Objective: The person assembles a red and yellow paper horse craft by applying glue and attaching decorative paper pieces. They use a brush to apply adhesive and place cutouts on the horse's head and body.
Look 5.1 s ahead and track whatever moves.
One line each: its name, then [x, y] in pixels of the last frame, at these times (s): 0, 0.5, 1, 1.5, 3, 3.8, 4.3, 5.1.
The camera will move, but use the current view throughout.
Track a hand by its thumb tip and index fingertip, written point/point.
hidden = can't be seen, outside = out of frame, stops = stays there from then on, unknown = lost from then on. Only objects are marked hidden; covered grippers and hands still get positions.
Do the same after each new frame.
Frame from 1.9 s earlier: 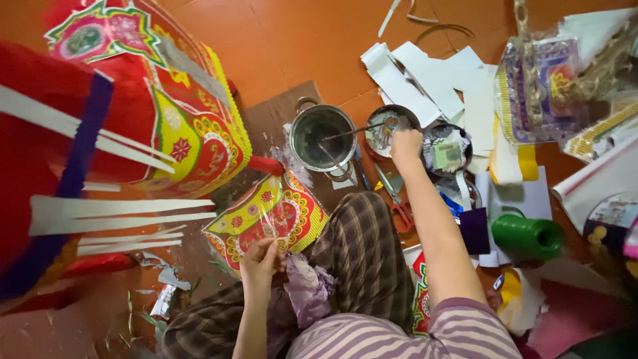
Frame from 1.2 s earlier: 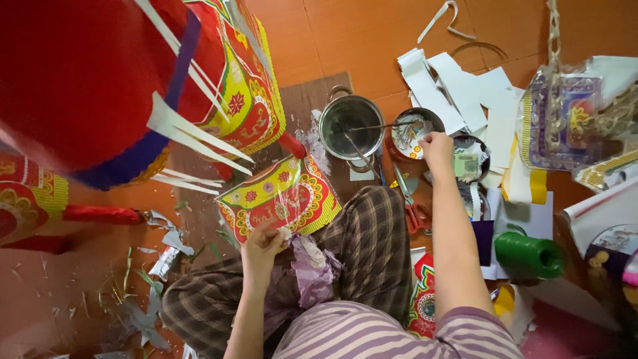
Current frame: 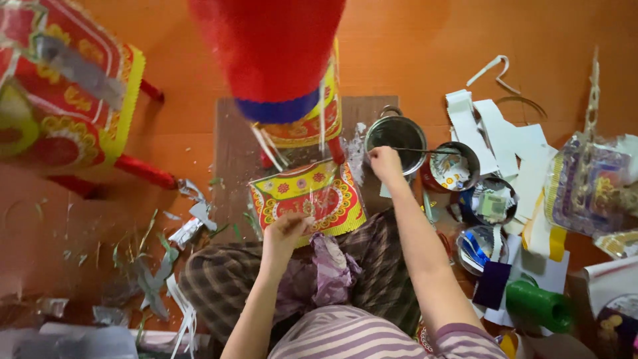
small round gold paper piece: [308, 220] [303, 202] [296, 203] [245, 158] [251, 70] hidden hidden hidden
left hand: [308, 225]/[309, 217] [302, 208]/[297, 194] [297, 210]/[294, 196] [246, 171]/[240, 151] [254, 96]/[231, 64] [283, 218]/[284, 204] [299, 219]/[301, 204] [296, 225]/[301, 212]
right hand: [373, 157]/[368, 156] [316, 203]/[307, 199] [302, 211]/[293, 210] [355, 134]/[355, 129] [339, 82]/[349, 66] [488, 246]/[489, 248] [493, 249]/[495, 249] [512, 223]/[513, 217]

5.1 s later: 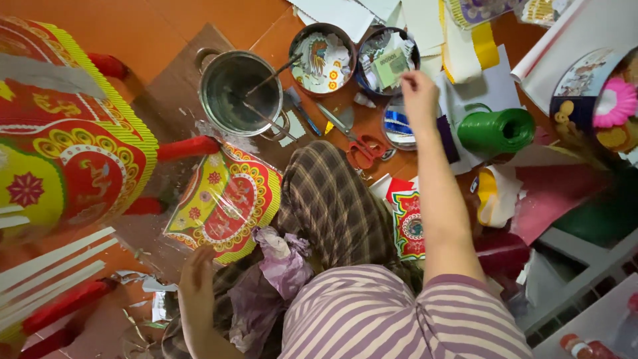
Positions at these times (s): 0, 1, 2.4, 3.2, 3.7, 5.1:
paper eye cutout: hidden hidden [238, 234] [66, 327] outside outside
paper eye cutout: hidden hidden hidden [370, 102] [245, 151] outside
left hand: [208, 265]/[206, 247] [223, 250]/[221, 231] [237, 241]/[236, 232] [62, 333]/[63, 323] outside outside
right hand: [403, 81]/[401, 75] [406, 145]/[401, 141] [394, 116]/[395, 108] [366, 103]/[366, 101] [250, 151]/[243, 142] outside

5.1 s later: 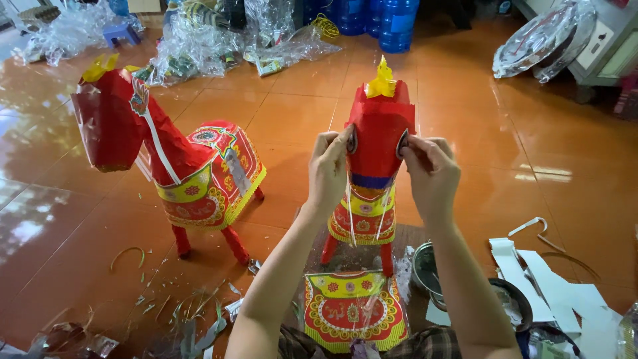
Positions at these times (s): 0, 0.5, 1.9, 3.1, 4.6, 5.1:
white fringed paper cutout: hidden hidden hidden hidden [250, 352] [273, 333]
paper eye cutout: [352, 139] [354, 133] [372, 133] hidden hidden hidden
paper eye cutout: [403, 144] [404, 138] [418, 139] hidden hidden hidden
left hand: [348, 151]/[353, 127] [349, 142]/[353, 121] [341, 144]/[358, 125] [350, 316]/[352, 306] outside [258, 329]/[256, 333]
right hand: [404, 148]/[409, 139] [404, 147]/[414, 130] [415, 164]/[401, 145] outside unknown

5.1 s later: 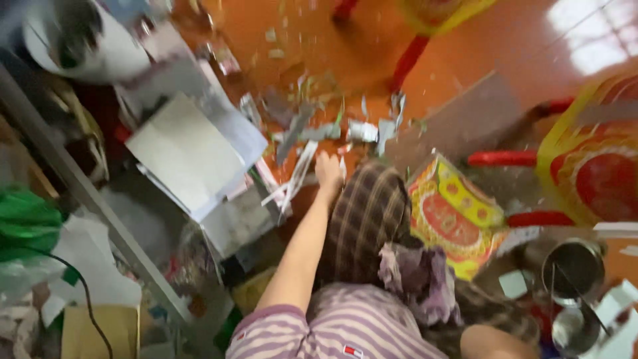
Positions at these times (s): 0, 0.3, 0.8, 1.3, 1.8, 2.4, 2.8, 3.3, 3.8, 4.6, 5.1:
white fringed paper cutout: [342, 168] [332, 158] [462, 208] [489, 232] [519, 237] [584, 235] outside outside outside outside outside
left hand: [335, 154]/[330, 155] [330, 162]/[329, 159] [461, 219]/[470, 203] [480, 229]/[486, 233] [500, 237]/[500, 230] [544, 241]/[554, 220] outside outside outside outside outside

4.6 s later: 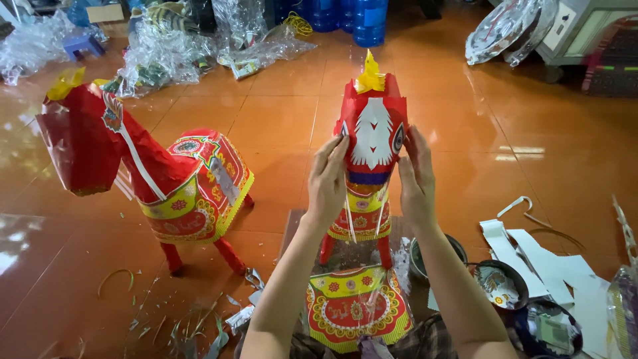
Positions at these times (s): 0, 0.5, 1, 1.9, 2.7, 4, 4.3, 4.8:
blue craft knife: hidden hidden hidden hidden [459, 304] [521, 187] [449, 81] [437, 78]
left hand: [341, 159]/[349, 138] [330, 164]/[346, 146] [336, 166]/[350, 141] [335, 175]/[351, 151] [300, 263]/[307, 250] [360, 210]/[329, 175] [367, 194]/[333, 162] [367, 193]/[339, 164]
right hand: [403, 156]/[413, 126] [407, 159]/[408, 133] [397, 163]/[387, 141] [380, 183]/[378, 156] outside [520, 191]/[536, 183] [458, 68]/[455, 71] [438, 65]/[439, 75]

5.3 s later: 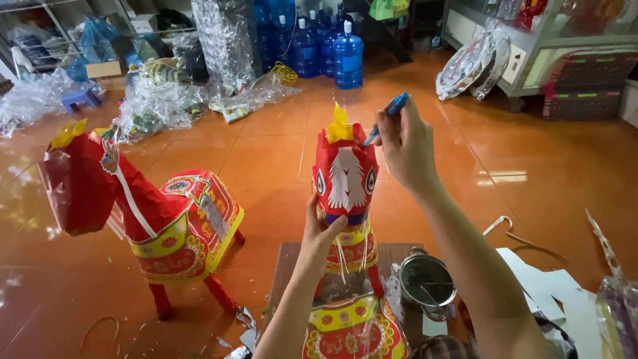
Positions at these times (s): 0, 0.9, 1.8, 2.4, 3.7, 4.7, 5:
blue craft knife: [386, 119] [318, 136] [329, 130] [348, 154] [349, 161] [430, 214] [475, 321]
left hand: [348, 217]/[320, 189] [353, 231]/[322, 198] [353, 229]/[322, 197] [344, 222]/[317, 194] [348, 214]/[321, 186] [333, 212]/[307, 186] [322, 251]/[291, 213]
right hand: [380, 112]/[383, 121] [314, 145]/[321, 144] [323, 134]/[327, 128] [356, 149]/[338, 142] [345, 150]/[341, 132] [414, 212]/[415, 198] [472, 327]/[471, 318]

